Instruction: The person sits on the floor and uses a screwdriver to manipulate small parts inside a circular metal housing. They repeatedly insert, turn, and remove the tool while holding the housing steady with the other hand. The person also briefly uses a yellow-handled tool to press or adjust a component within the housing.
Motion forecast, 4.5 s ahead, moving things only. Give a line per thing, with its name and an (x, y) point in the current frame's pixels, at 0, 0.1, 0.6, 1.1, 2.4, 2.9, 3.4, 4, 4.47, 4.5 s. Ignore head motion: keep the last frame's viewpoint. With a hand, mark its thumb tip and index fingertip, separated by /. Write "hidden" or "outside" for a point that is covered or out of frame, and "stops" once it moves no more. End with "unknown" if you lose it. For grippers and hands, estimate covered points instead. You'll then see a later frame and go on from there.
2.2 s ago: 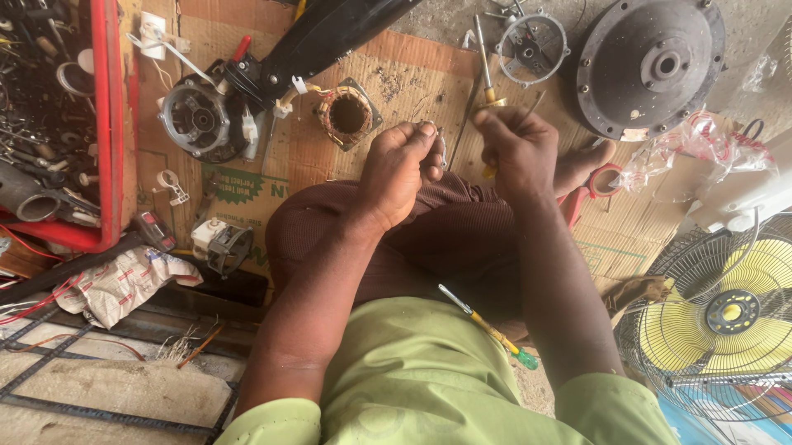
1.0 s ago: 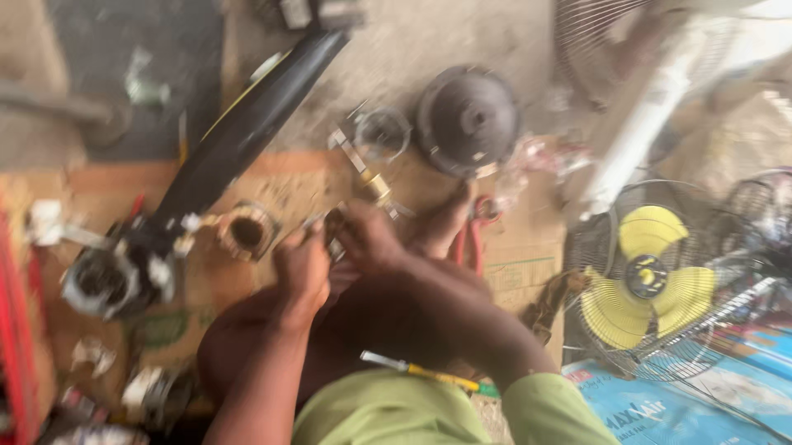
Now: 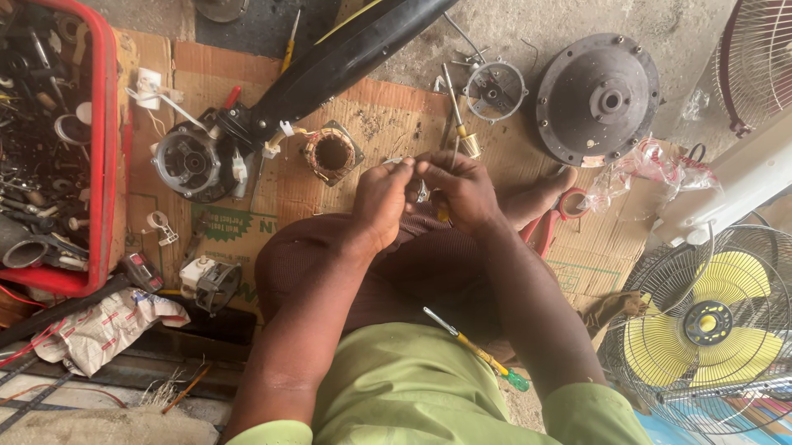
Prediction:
round silver metal motor housing: (408, 184) (408, 184) (408, 184) (413, 189) (429, 184) (432, 186) (431, 189) (432, 191) (429, 198) (429, 198)
yellow-handled screwdriver: (448, 183) (453, 184) (466, 183) (451, 175) (445, 180) (448, 182) (444, 181) (483, 165) (465, 200) (466, 202)
left hand: (411, 158)/(420, 169) (411, 161)/(419, 172) (373, 183)/(369, 199) (398, 186)/(397, 188) (424, 203)/(420, 192) (427, 202)/(423, 192) (427, 204)/(423, 196) (420, 204)/(411, 189) stops
right hand: (425, 165)/(421, 168) (435, 161)/(431, 163) (440, 170)/(438, 159) (427, 179)/(422, 172) (428, 171)/(431, 158) (431, 172)/(433, 160) (425, 170)/(435, 167) (457, 187)/(469, 162) (468, 207)/(471, 194) (468, 208)/(471, 195)

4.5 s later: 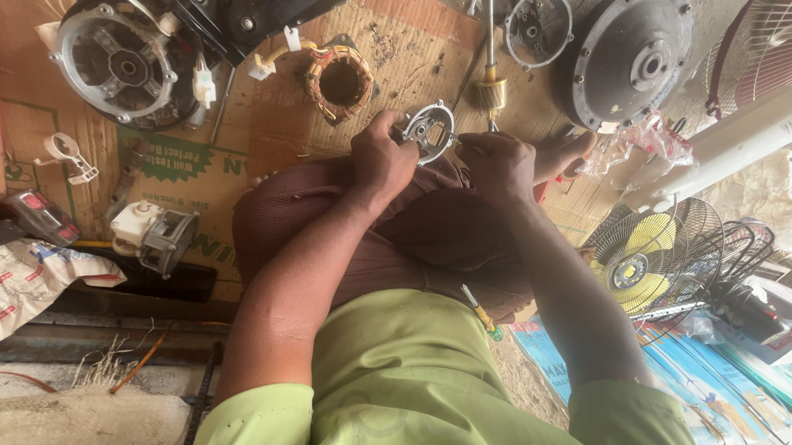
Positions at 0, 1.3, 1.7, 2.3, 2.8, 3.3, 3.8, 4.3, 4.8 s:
round silver metal motor housing: (428, 133) (409, 138) (411, 136) (415, 137) (419, 138) (423, 140) (421, 138) (424, 137) (413, 133)
yellow-handled screwdriver: (460, 141) (437, 144) (444, 145) (441, 141) (443, 135) (449, 132) (444, 133) (451, 143) (426, 137)
left hand: (408, 135)/(405, 115) (410, 126)/(392, 136) (409, 126)/(396, 133) (414, 125)/(393, 130) (412, 135)/(401, 137) (408, 148)/(407, 136) (416, 152)/(407, 132) (421, 150)/(416, 135) (403, 145)/(386, 106)
right hand: (463, 148)/(467, 134) (442, 137)/(440, 143) (449, 127)/(440, 130) (444, 145)/(440, 144) (440, 141)/(443, 149) (449, 165)/(457, 162) (438, 128)/(442, 150) (438, 131)/(440, 144) (438, 158)/(431, 156)

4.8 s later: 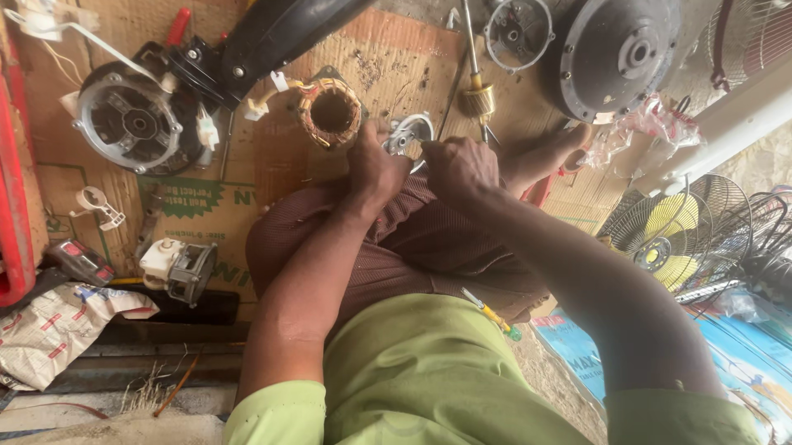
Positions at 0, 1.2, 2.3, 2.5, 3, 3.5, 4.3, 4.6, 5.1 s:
round silver metal motor housing: (411, 140) (408, 141) (396, 138) (398, 140) (401, 136) (403, 138) (428, 128) (409, 140) (406, 134)
yellow-handled screwdriver: (423, 143) (430, 163) (418, 147) (412, 154) (417, 144) (423, 146) (468, 100) (452, 89) (437, 147)
left hand: (403, 153)/(382, 117) (397, 140)/(395, 122) (380, 146)/(384, 102) (375, 150)/(384, 106) (388, 122)/(386, 98) (391, 111)/(393, 94) (412, 154)/(396, 102) (409, 139)/(402, 117) (399, 129)/(383, 105)
right hand: (437, 162)/(431, 161) (422, 141)/(418, 145) (419, 153)/(421, 151) (411, 159)/(413, 156) (419, 152)/(424, 151) (417, 129)/(415, 137) (444, 113)/(457, 85) (434, 103)/(441, 68) (438, 151)/(443, 140)

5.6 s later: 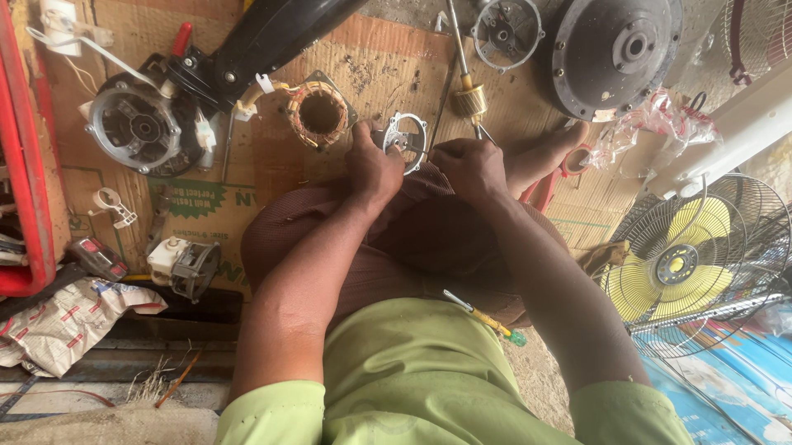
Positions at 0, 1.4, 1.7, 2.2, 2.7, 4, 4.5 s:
yellow-handled screwdriver: (433, 153) (431, 152) (427, 152) (429, 127) (413, 144) (415, 141) (423, 140)
left hand: (394, 137)/(377, 115) (405, 168)/(380, 114) (404, 168)/(382, 116) (411, 168)/(384, 117) (411, 162)/(391, 125) stops
right hand: (433, 151)/(437, 145) (433, 140)/(436, 138) (436, 146)/(434, 144) (420, 142)/(432, 130) (396, 141)/(417, 150) (406, 144)/(410, 133) (410, 138)/(417, 135)

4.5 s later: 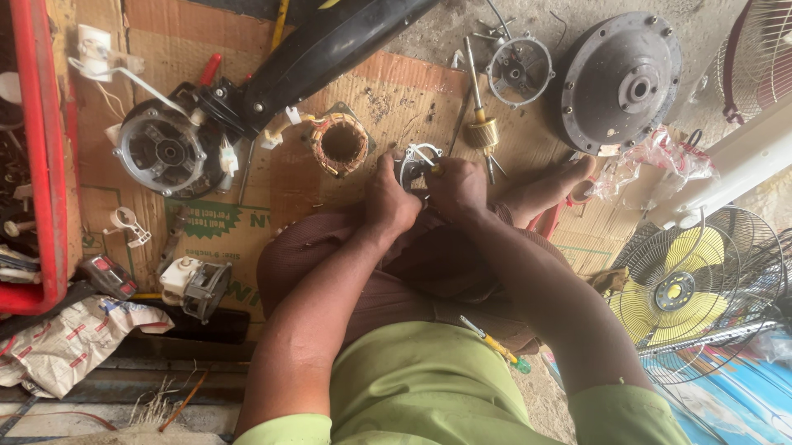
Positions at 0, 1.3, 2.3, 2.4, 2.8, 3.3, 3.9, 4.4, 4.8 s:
round silver metal motor housing: (420, 168) (371, 219) (401, 193) (413, 176) (401, 171) stops
yellow-handled screwdriver: (434, 167) (442, 144) (454, 100) (488, 109) (500, 140) (445, 172) (432, 178) (431, 191) (427, 194)
left hand: (421, 190)/(402, 149) (394, 247)/(366, 195) (410, 210)/(391, 186) (415, 190)/(397, 167) (400, 179)/(390, 165) (402, 172)/(412, 176) (372, 160)/(377, 168) (372, 163)/(376, 174) (376, 169)/(379, 183)
right hand: (422, 164)/(428, 162) (424, 142)/(431, 135) (421, 100)/(419, 89) (451, 113)/(446, 104) (465, 156)/(466, 145) (417, 191)/(412, 187) (432, 189)/(426, 169) (422, 202)/(415, 186) (424, 204)/(417, 189)

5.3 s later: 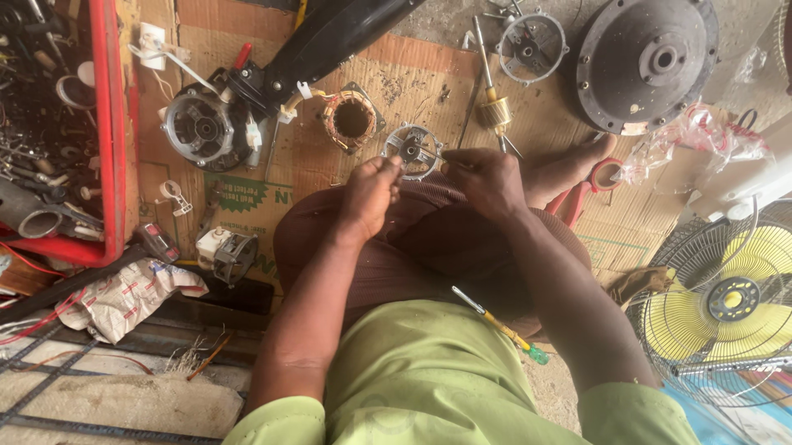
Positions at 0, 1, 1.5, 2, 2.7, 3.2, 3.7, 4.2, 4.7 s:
round silver metal motor housing: (412, 152) (412, 152) (412, 152) (412, 152) (422, 147) (427, 161) (433, 162) (441, 160) (446, 164)
yellow-handled screwdriver: (453, 163) (450, 165) (464, 159) (494, 142) (455, 144) (444, 145) (453, 149) (497, 135) (488, 135)
left hand: (401, 158)/(406, 169) (399, 156)/(400, 171) (427, 157)/(434, 174) (376, 147)/(382, 174) (418, 159)/(397, 139) (427, 176)/(411, 147) (430, 177)/(415, 149) (433, 178)/(418, 150) (440, 183)/(426, 154)
right hand: (449, 167)/(448, 152) (454, 165)/(452, 152) (436, 172)/(434, 169) (467, 151)/(463, 148) (436, 149)/(438, 141) (429, 147)/(431, 135) (441, 156)/(442, 139) (468, 150)/(473, 133) (460, 153)/(470, 131)

